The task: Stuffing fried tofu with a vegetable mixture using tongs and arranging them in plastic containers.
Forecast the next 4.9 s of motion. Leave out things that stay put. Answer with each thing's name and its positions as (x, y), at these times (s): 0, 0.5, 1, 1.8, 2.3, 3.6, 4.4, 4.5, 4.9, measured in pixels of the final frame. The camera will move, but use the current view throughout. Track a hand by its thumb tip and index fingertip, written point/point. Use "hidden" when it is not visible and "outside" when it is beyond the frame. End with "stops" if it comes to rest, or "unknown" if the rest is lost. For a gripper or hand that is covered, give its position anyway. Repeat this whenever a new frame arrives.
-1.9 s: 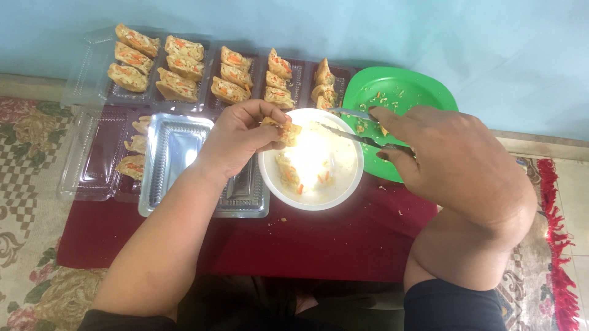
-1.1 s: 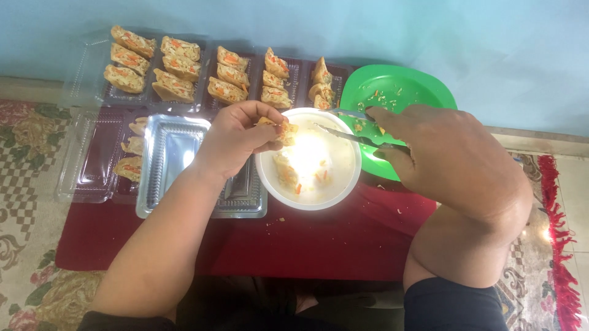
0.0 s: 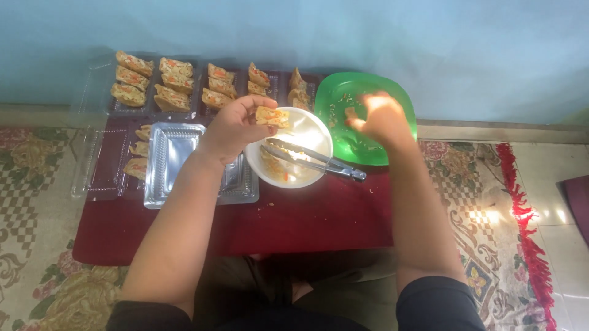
fried tofu pocket: (352, 115) (344, 114) (337, 113) (370, 96) (344, 104) (367, 109) (386, 134) (379, 137) (357, 127)
left hand: (274, 135)/(273, 110) (275, 137)/(278, 115) (276, 135)/(280, 114) (273, 136)/(280, 113) (274, 138)/(282, 115) (275, 139)/(282, 115) (275, 138)/(285, 113) (275, 139)/(284, 113) (275, 137)/(282, 107)
right hand: (349, 121)/(363, 102) (384, 104)/(386, 104) (342, 117)/(330, 113) (367, 105)/(366, 99) (349, 114)/(336, 107) (363, 123)/(367, 116) (394, 141)/(388, 136) (381, 144)/(380, 140) (360, 134)/(358, 129)

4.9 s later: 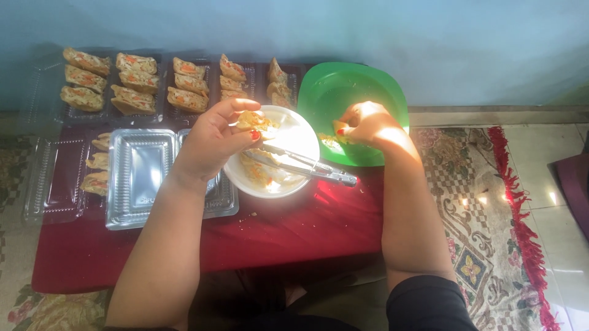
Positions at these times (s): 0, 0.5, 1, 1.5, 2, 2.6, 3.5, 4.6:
stuffed fried tofu piece: (257, 123) (256, 123) (258, 121) (260, 125) (264, 130) (267, 133) (260, 133) (252, 121)
fried tofu pocket: (341, 129) (339, 114) (343, 117) stops
left hand: (252, 144)/(258, 111) (252, 130)/(254, 107) (254, 130)/(255, 107) (253, 135)/(258, 112) (258, 142)/(265, 118) (265, 137)/(268, 119) (259, 138)/(264, 115) (246, 125)/(248, 106)
right hand: (346, 132)/(344, 125) (336, 144)/(321, 136) (336, 141)/(333, 143) (343, 128)/(340, 122) (274, 125)/(267, 120) (288, 127)/(271, 130) (271, 129)/(268, 116) (291, 128)/(288, 105)

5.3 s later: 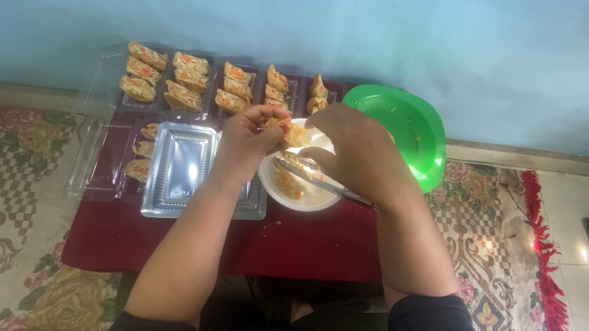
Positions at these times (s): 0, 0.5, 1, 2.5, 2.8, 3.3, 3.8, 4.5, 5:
metal tongs: (324, 181) (324, 181) (324, 181) (334, 178) (331, 178) (323, 173) (341, 159) (352, 162) (349, 169)
stuffed fried tofu piece: (291, 132) (298, 134) (300, 129) (251, 171) (251, 170) (250, 169) (252, 170) (261, 175) hidden
left hand: (284, 135)/(290, 115) (295, 139)/(303, 117) (293, 146)/(296, 112) (243, 178)/(244, 159) (243, 177)/(245, 157) (240, 180)/(244, 155) (239, 157)/(243, 157) (268, 175)/(259, 176) (273, 161)/(256, 167)
right hand: (310, 156)/(307, 129) (319, 137)/(318, 132) (326, 169)/(317, 118) (350, 210)/(344, 184) (340, 200)/(338, 175) (322, 191)/(324, 168) (340, 172)/(337, 156) (352, 174)/(355, 170) (346, 178)/(349, 167)

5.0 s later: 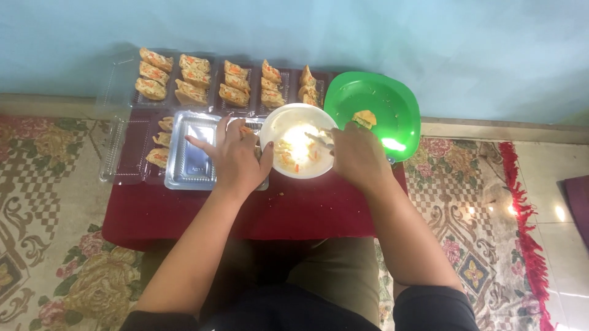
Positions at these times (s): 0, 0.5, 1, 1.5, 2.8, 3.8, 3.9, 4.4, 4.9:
metal tongs: (339, 143) (331, 148) (343, 152) (341, 151) (341, 172) (336, 162) (334, 167) (351, 162) (337, 167)
white bowl: (300, 141) (305, 154) (306, 153) (304, 151) (304, 149) stops
left hand: (270, 137)/(255, 145) (271, 145)/(264, 142) (274, 146)/(265, 151) (272, 145)/(265, 151) (274, 144)/(266, 150) (272, 143)/(263, 151) stops
right hand: (336, 151)/(338, 141) (332, 155)/(328, 136) (338, 160)/(327, 145) (343, 155)/(331, 144) (347, 178)/(334, 159) (333, 166)/(325, 149) (330, 168)/(323, 158) (351, 160)/(346, 152) (336, 166)/(338, 168)

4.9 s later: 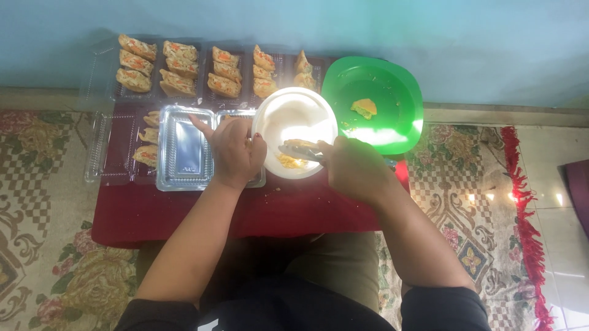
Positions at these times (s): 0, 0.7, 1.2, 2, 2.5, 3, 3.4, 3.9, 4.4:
metal tongs: (329, 154) (379, 121) (413, 137) (354, 134) (368, 114) (373, 105) (349, 148) (336, 160) (333, 161)
fried tofu pocket: (364, 108) (364, 108) (333, 100) (271, 85) (238, 106) (240, 109) (253, 109) (252, 115) (250, 117)
left hand: (258, 127)/(251, 138) (264, 113)/(254, 116) (370, 110)/(372, 96) (264, 97)/(264, 75) (243, 107)/(233, 88) (262, 122)/(235, 86) (264, 120)/(254, 88) (256, 116)/(257, 94) (258, 117)/(256, 98)
right hand: (329, 154)/(331, 156) (383, 140)/(385, 116) (415, 164)/(420, 157) (366, 152)/(352, 125) (368, 127)/(375, 108) (380, 123)/(384, 100) (362, 159)/(348, 143) (339, 169)/(330, 155) (344, 178)/(333, 159)

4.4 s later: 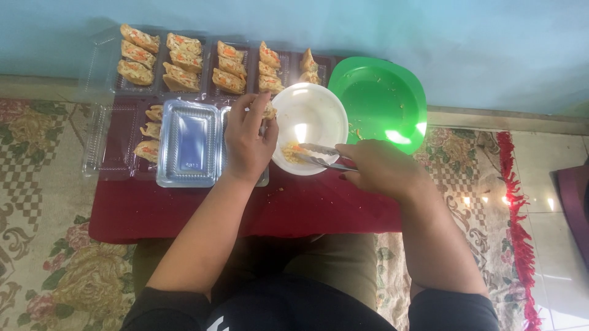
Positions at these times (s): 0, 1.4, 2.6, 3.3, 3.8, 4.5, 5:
metal tongs: (341, 159) (346, 119) (361, 131) (360, 132) (361, 130) (357, 138) (355, 139)
fried tofu pocket: (268, 111) (287, 112) (297, 126) (296, 132) (294, 128) (287, 126) (289, 121)
left hand: (269, 112)/(269, 93) (299, 126)/(280, 91) (310, 140)/(299, 110) (300, 147)/(297, 114) (301, 148)/(299, 112) (289, 127)/(293, 114) (296, 128)/(296, 110)
right hand: (351, 176)/(340, 158) (359, 136)/(351, 112) (382, 147)/(364, 126) (382, 145)/(365, 124) (385, 147)/(366, 120) (378, 157)/(360, 129) (375, 160)/(358, 131)

